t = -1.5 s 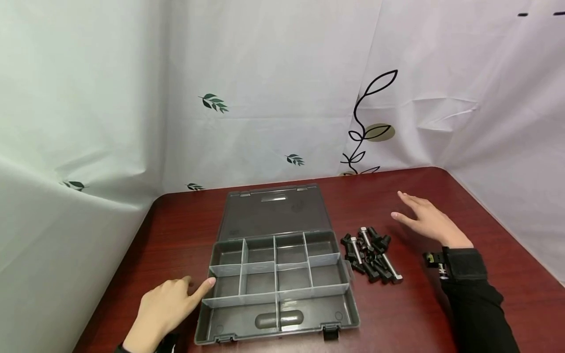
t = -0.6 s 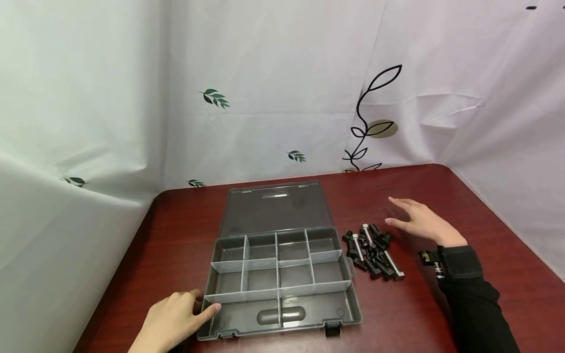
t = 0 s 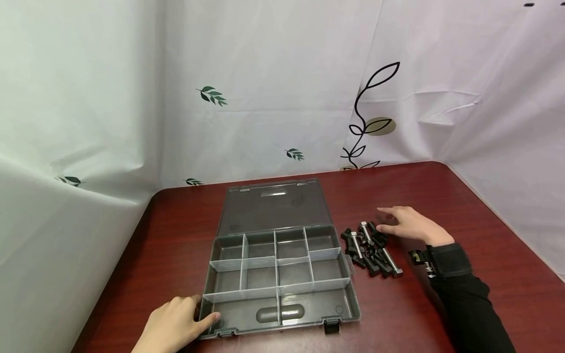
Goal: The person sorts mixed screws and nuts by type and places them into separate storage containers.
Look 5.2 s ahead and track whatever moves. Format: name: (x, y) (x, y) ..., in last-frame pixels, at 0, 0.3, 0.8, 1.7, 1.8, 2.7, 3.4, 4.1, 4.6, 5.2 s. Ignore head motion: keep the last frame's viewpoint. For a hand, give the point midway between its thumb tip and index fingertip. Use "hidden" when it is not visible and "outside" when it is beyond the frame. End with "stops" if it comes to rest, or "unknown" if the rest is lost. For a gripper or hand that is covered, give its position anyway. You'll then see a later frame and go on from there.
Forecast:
thick black bolt: (374, 229) (374, 229) (374, 229) (374, 229) (374, 229) (375, 224) (364, 222) (341, 223) (324, 226) (304, 234)
left hand: (204, 320) (203, 325) (201, 327) (199, 328) (199, 328) (195, 329) stops
right hand: (377, 220) (370, 228) (367, 231) (368, 231) (368, 231) (370, 225) (359, 224) (334, 225) (317, 230) (296, 237)

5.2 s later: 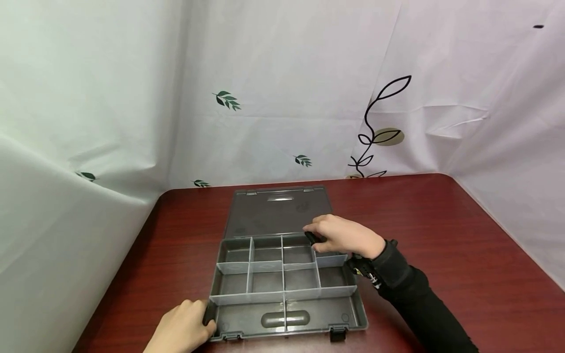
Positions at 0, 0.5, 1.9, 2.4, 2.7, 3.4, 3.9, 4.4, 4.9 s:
thick black bolt: (313, 238) (301, 243) (304, 255) stops
right hand: (305, 241) (293, 246) (294, 241) (313, 232) (328, 230) (353, 228) (366, 230) (369, 238) (369, 239)

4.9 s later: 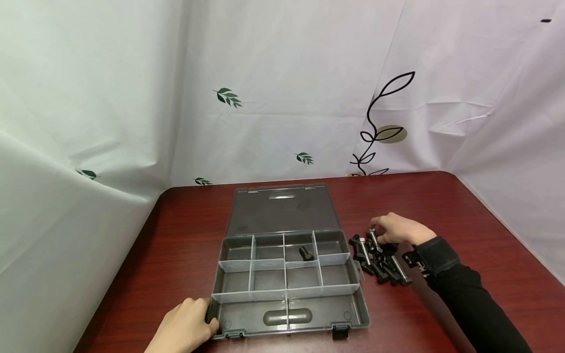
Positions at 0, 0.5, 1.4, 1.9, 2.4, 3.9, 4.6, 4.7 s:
silver hex bolt: (375, 239) (373, 237) (374, 234) (375, 227) (375, 223) (321, 226) (295, 230) (292, 232)
right hand: (371, 237) (366, 237) (366, 234) (368, 228) (366, 220) (309, 226) (284, 233) (281, 234)

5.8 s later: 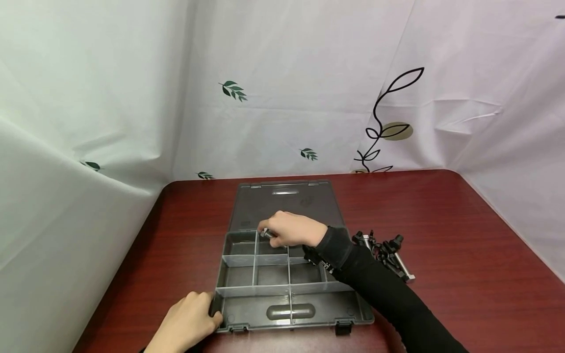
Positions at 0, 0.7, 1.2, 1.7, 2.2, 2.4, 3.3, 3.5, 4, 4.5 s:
silver hex bolt: (272, 236) (274, 256) stops
right hand: (260, 239) (261, 236) (277, 230) (296, 224) (320, 215) (327, 214) (353, 233) stops

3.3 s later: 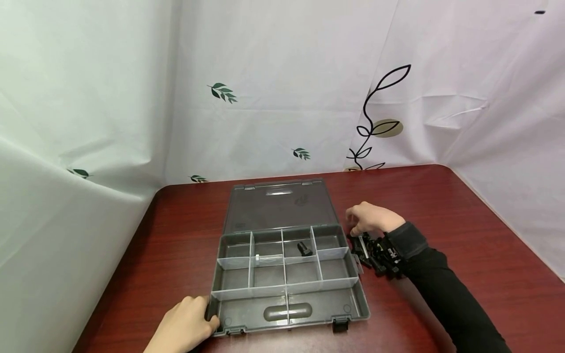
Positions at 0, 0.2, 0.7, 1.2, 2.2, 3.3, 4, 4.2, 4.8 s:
small black bolt: (352, 235) (352, 235) (349, 232) (349, 230) (350, 215) (314, 217) (289, 220) (282, 222) (253, 231)
right hand: (347, 231) (346, 233) (346, 237) (348, 234) (351, 219) (313, 224) (290, 225) (280, 227) (251, 236)

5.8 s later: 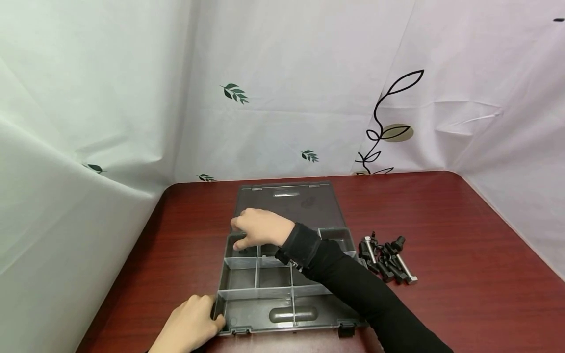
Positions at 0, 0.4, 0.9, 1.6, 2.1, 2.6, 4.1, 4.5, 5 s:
right hand: (231, 245) (235, 239) (249, 236) (281, 225) (299, 221) (317, 216) (384, 225) (394, 239) (397, 245)

